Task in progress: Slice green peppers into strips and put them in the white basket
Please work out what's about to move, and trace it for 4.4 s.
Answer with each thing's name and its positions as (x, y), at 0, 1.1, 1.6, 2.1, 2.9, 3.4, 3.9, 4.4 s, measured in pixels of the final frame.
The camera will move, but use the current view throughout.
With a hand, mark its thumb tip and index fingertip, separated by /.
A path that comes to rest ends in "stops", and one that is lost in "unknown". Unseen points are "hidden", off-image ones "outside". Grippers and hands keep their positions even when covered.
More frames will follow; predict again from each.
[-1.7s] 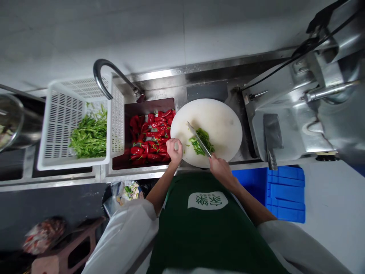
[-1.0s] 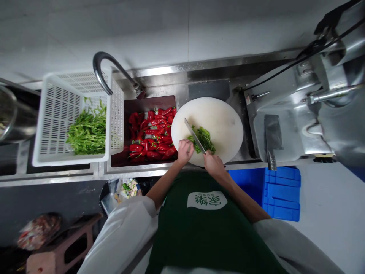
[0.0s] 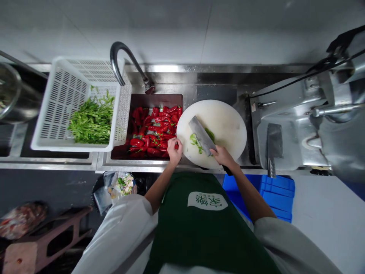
steel cleaver with dark handle: (202, 136) (195, 134) (227, 134) (238, 147) (135, 128) (55, 128) (213, 142) (205, 151)
bunch of green pepper strips: (204, 139) (203, 137) (205, 141) (211, 144) (131, 126) (64, 124) hidden hidden
left hand: (179, 141)/(180, 142) (165, 151)/(167, 152) (194, 139)/(190, 131) (210, 137)/(210, 129) (138, 125)/(132, 115) (77, 116)/(81, 111) (44, 183)/(52, 184) unknown
right hand: (210, 150)/(212, 153) (205, 146)/(207, 149) (231, 154)/(232, 155) (235, 159)/(238, 167) (136, 148)/(137, 149) (95, 151)/(99, 152) (208, 159)/(217, 154) (190, 164)/(194, 159)

